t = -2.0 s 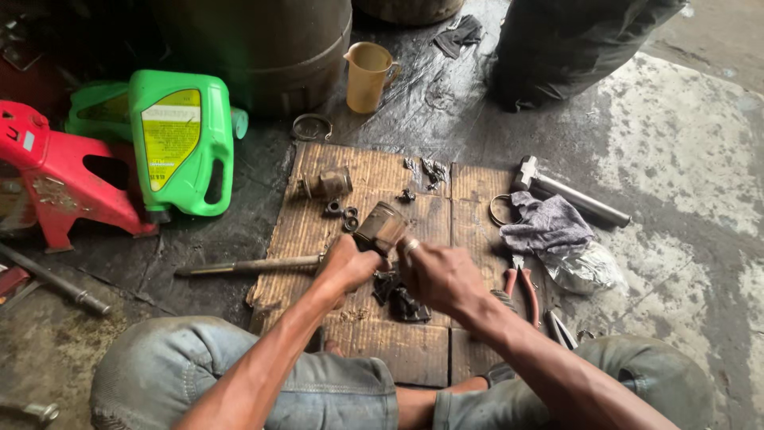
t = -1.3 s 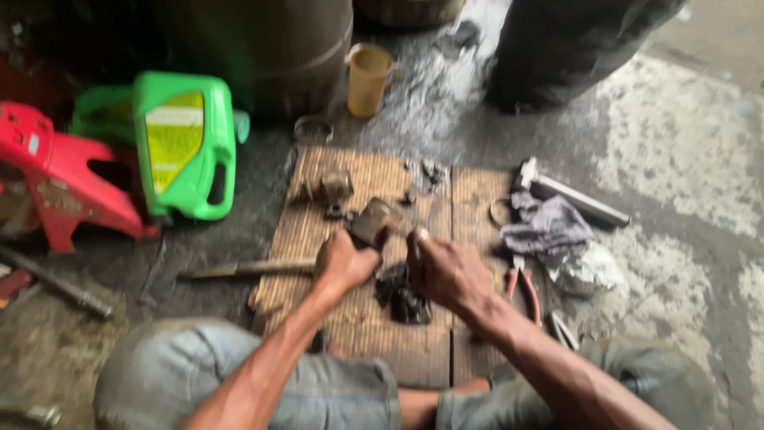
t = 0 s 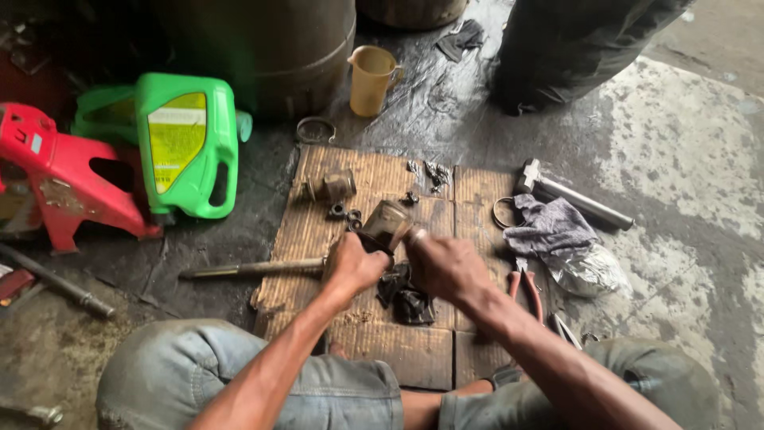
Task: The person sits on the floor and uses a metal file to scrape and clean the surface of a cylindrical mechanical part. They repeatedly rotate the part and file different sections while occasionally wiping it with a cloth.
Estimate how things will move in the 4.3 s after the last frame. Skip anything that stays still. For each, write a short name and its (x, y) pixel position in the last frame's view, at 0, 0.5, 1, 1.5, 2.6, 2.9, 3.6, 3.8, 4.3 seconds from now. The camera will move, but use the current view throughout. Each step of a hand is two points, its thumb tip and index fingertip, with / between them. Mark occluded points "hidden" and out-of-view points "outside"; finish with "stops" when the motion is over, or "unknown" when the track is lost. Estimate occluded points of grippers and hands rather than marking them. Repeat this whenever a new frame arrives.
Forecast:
cylindrical metal joint housing: (386, 226) (388, 206) (387, 214) (379, 234) (382, 225) (381, 231) (384, 229) (384, 222) (384, 230)
flat metal file: (406, 231) (411, 205) (406, 229) (392, 252) (405, 217) (392, 248) (391, 244) (391, 237) (408, 227)
left hand: (380, 255)/(369, 247) (384, 247)/(376, 249) (382, 247)/(377, 247) (377, 251)/(363, 247) (375, 260)/(362, 253) (372, 254)/(360, 244) (364, 244)/(360, 233) (361, 236)/(359, 223) (384, 239)/(360, 238)
right hand: (414, 248)/(418, 254) (419, 224)/(429, 229) (412, 249)/(416, 243) (404, 256)/(408, 255) (425, 250)/(427, 256) (409, 258)/(412, 257) (407, 250)/(412, 245) (413, 255)/(409, 234) (413, 237)/(410, 231)

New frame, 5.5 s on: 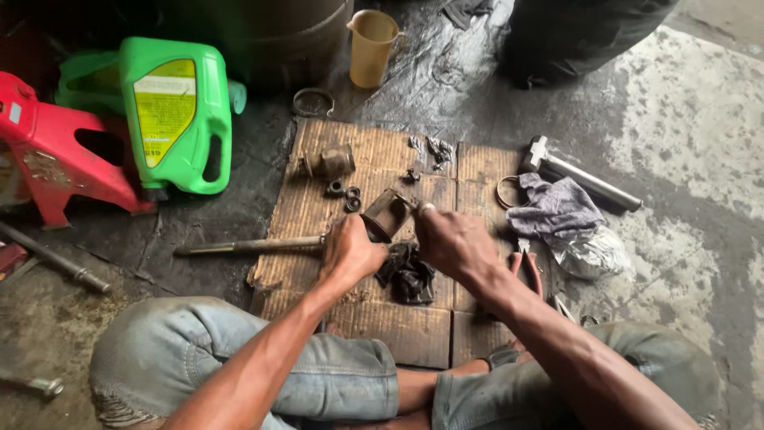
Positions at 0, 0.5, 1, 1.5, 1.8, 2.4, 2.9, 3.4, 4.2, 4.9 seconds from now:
cylindrical metal joint housing: (386, 214) (385, 215) (381, 209) (385, 226) (383, 217) (381, 215) (382, 217) (380, 220) (381, 219) (368, 205)
flat metal file: (411, 203) (410, 207) (397, 223) (414, 212) (415, 200) (407, 209) (417, 205) (437, 190) (405, 228) (423, 184)
left hand: (381, 250)/(362, 236) (382, 249)/(369, 251) (379, 250)/(375, 249) (379, 258)/(370, 245) (375, 253)/(367, 247) (374, 255)/(367, 246) (375, 256)/(369, 255) (375, 257)/(367, 255) (387, 251)/(365, 234) (379, 239)/(349, 217)
right hand: (420, 234)/(429, 243) (411, 239)/(415, 238) (405, 250)/(413, 245) (408, 226)/(424, 247) (417, 218)/(421, 246) (410, 225)/(430, 251) (420, 224)/(415, 247) (431, 207)/(424, 226) (412, 231)/(410, 242) (426, 208)/(426, 223)

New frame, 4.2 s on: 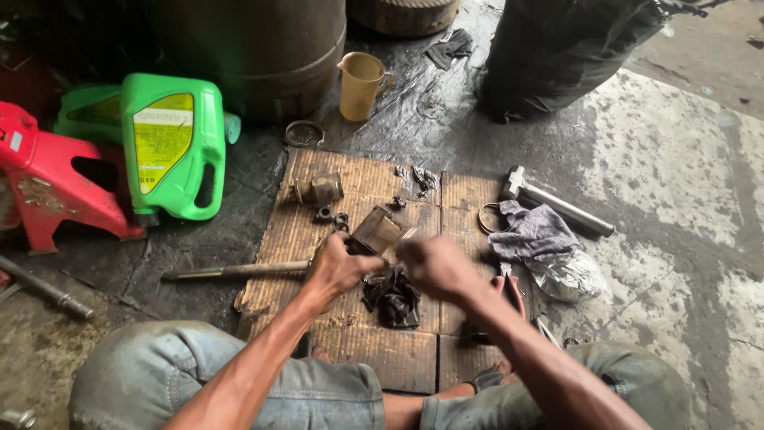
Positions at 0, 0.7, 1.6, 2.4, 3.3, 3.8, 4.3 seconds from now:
cylindrical metal joint housing: (377, 232) (366, 218) (371, 225) (373, 223) (373, 227) (375, 218) (375, 228)
flat metal file: (401, 240) (419, 198) (414, 225) (423, 211) (406, 227) (400, 220) (398, 238)
left hand: (383, 262)/(362, 246) (375, 251)/(347, 229) (381, 252)/(344, 228) (379, 259)/(345, 238) (381, 259)/(345, 236) (377, 258)/(347, 234) (379, 264)/(347, 242)
right hand: (408, 243)/(405, 254) (422, 221)/(421, 235) (421, 240)/(412, 246) (417, 217)/(419, 243) (407, 241)/(412, 242) (404, 242)/(420, 251) (415, 270)/(422, 267)

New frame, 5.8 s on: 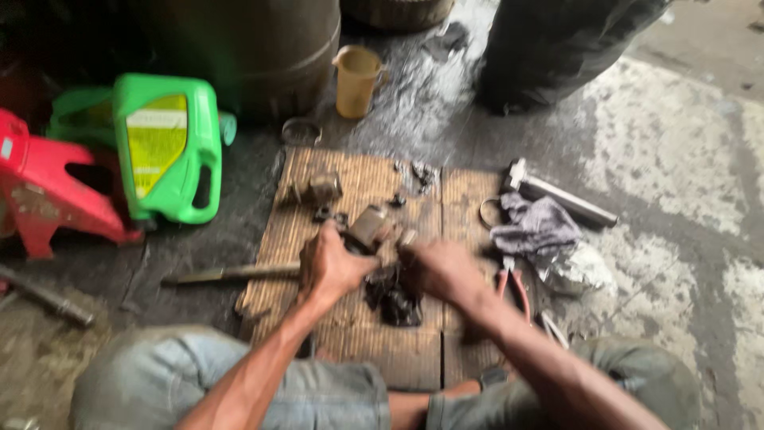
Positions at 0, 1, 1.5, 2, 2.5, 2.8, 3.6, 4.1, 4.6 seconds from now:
cylindrical metal joint housing: (370, 229) (284, 181) (285, 181) (291, 183) (307, 183) (301, 184) (297, 184) (315, 192) (362, 218)
flat metal file: (401, 239) (375, 202) (368, 229) (366, 205) (404, 210) (388, 217) (351, 208) (390, 203) (388, 207)
left hand: (376, 255)/(341, 226) (309, 204)/(271, 210) (309, 202)/(272, 209) (314, 206)/(276, 208) (325, 212)/(288, 210) (323, 208)/(287, 207) (319, 206)/(284, 208) (334, 217)/(301, 215) (373, 246)/(343, 219)
right hand: (404, 255)/(397, 246) (388, 222)/(385, 218) (377, 222)/(385, 222) (386, 208)/(390, 207) (400, 217)/(416, 220) (400, 218)/(403, 219) (358, 209)/(364, 208) (399, 208)/(403, 216) (408, 232)/(420, 247)

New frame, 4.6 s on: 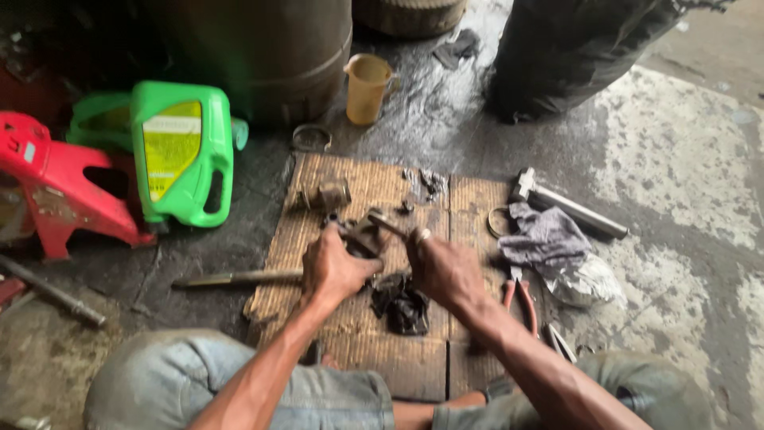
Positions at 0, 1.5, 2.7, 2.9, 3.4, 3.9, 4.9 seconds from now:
flat metal file: (393, 226) (392, 244) (408, 239) (411, 230) (393, 240) (409, 224) (391, 246)

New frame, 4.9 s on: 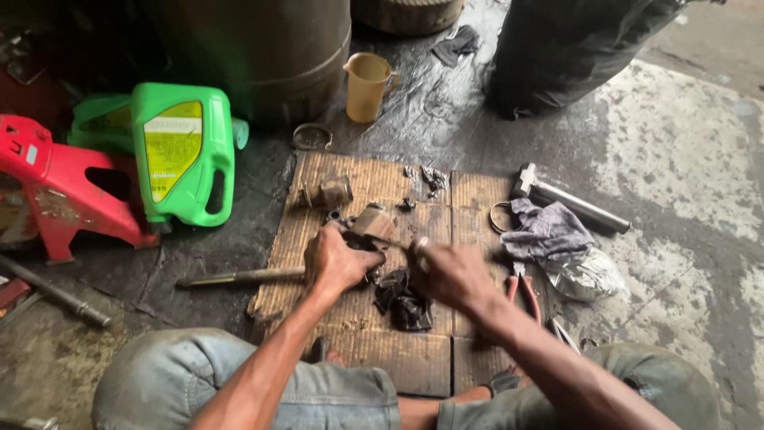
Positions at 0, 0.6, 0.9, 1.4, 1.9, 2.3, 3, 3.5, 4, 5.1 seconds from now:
cylindrical metal joint housing: (370, 227) (375, 228) (377, 235) (377, 221) (378, 232) (376, 231) (329, 217) (284, 195) (357, 233) (381, 229)
flat metal file: (395, 242) (412, 236) (390, 246) (385, 233) (393, 227) (397, 217) (416, 209) (343, 178) (403, 213) (383, 241)
left hand: (380, 256)/(347, 234) (377, 257)/(345, 232) (377, 259)/(349, 233) (376, 251)/(346, 229) (376, 257)/(347, 230) (377, 262)/(349, 234) (344, 247)/(305, 227) (308, 218)/(265, 218) (355, 257)/(330, 227) (365, 253)/(351, 223)
right hand: (416, 254)/(430, 262) (429, 256)/(430, 259) (406, 249)/(419, 256) (406, 250)/(422, 263) (397, 245)/(412, 256) (407, 240)/(421, 253) (422, 214)/(429, 221) (366, 189)/(371, 198) (416, 228)/(425, 240) (413, 269)/(416, 273)

